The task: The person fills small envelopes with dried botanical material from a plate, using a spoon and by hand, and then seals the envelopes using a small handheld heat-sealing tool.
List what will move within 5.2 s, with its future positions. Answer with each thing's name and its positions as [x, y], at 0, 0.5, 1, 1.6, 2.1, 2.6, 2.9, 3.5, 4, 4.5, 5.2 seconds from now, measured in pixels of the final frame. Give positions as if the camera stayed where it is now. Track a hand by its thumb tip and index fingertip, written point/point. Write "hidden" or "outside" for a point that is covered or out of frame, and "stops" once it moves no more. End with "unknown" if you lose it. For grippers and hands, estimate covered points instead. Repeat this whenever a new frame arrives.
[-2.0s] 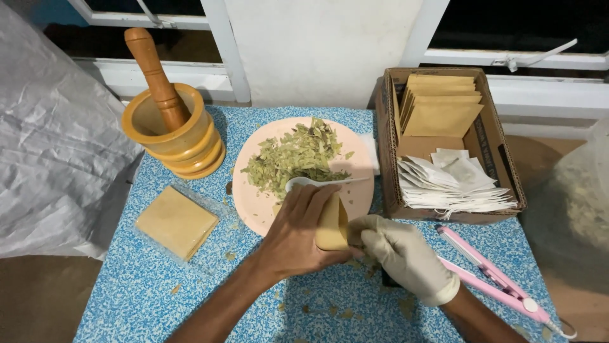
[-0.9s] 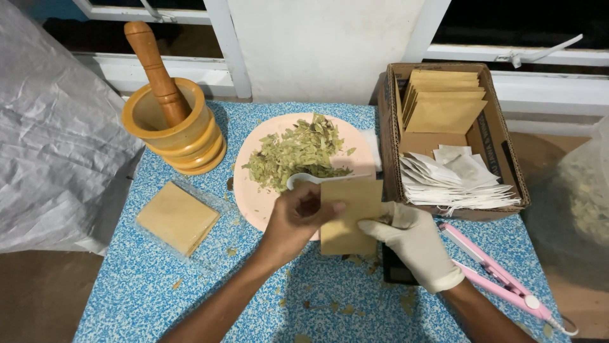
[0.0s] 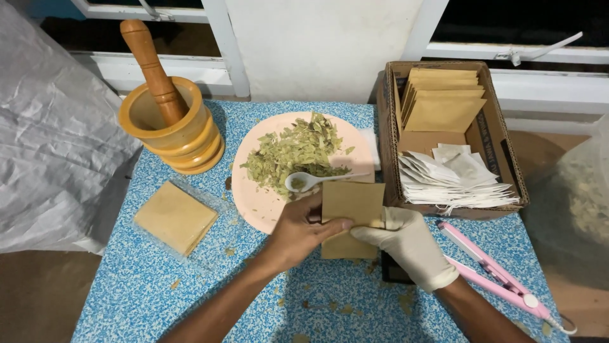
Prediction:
brown paper envelope: [352, 219] [352, 225] [350, 231] [355, 243] [355, 240] [353, 234] [352, 232] [355, 226] [351, 222] stops
pink handheld heat sealer: [492, 275] [492, 275] [492, 275] [492, 275] [492, 275] [492, 275] [492, 275] [492, 275] [492, 275] [482, 272] [454, 241]
left hand: [353, 222]/[346, 202] [341, 210]/[328, 227] [351, 216]/[328, 236] [341, 213]/[334, 229] [340, 212]/[338, 224] [342, 208]/[338, 218] [342, 210]/[340, 216] [344, 214]/[341, 216] [339, 211]/[340, 208] [342, 213]/[344, 209] [338, 211]/[341, 204]
right hand: [340, 231]/[347, 232] [339, 234]/[348, 229] [345, 228]/[351, 216] [358, 225]/[362, 218] [357, 222]/[360, 217] [358, 219]/[363, 214] [355, 217]/[364, 210] [359, 214]/[364, 203] [443, 255]/[447, 231] [453, 283]/[479, 240] [427, 262]/[439, 202]

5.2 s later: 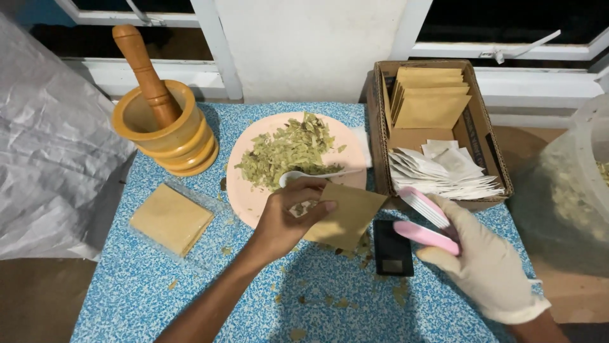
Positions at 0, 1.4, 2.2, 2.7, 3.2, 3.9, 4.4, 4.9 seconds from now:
brown paper envelope: [345, 216] [344, 234] stops
pink handheld heat sealer: [442, 230] [380, 213] stops
left hand: [332, 206]/[334, 200] [342, 223]/[344, 208] [343, 221]/[343, 206] [342, 222]/[344, 207] [342, 221]/[344, 207] [343, 222]/[345, 210] [344, 220]/[345, 210] [344, 219]/[346, 215]
right hand: [418, 252]/[429, 195] [362, 231]/[383, 217] [365, 229]/[385, 217] [366, 227]/[383, 217] [366, 228]/[380, 213] [366, 228]/[388, 221] stops

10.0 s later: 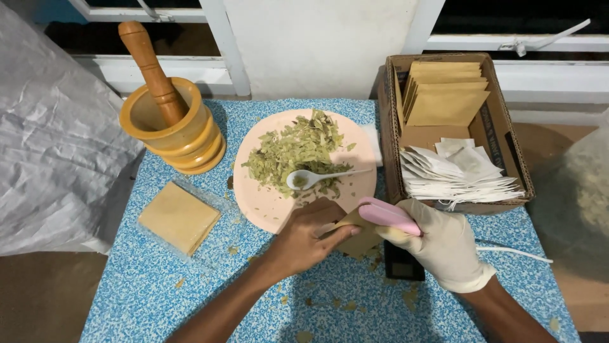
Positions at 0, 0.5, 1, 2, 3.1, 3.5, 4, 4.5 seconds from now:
pink handheld heat sealer: [398, 219] [397, 220] [398, 220] [404, 216] [408, 214] stops
right hand: [381, 234]/[399, 213] [382, 234]/[401, 215] [382, 232]/[397, 217] [392, 231]/[411, 215] [394, 231]/[414, 210] [392, 231]/[413, 209] [395, 228]/[415, 209] [395, 230]/[418, 212]

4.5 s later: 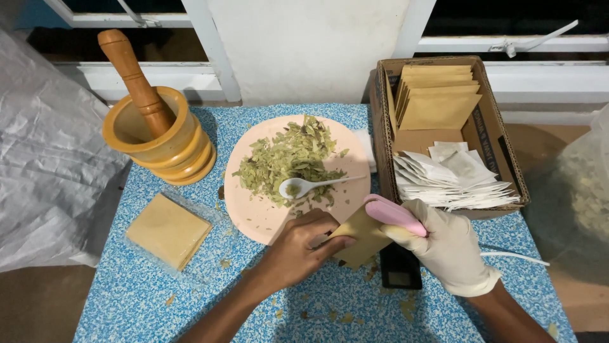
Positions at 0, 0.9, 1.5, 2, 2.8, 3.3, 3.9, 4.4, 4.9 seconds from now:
right hand: [390, 238]/[413, 218] [393, 228]/[408, 215] [390, 231]/[406, 213] [386, 236]/[412, 217] [386, 233]/[408, 215] [388, 235]/[406, 214] [382, 235]/[401, 219] stops

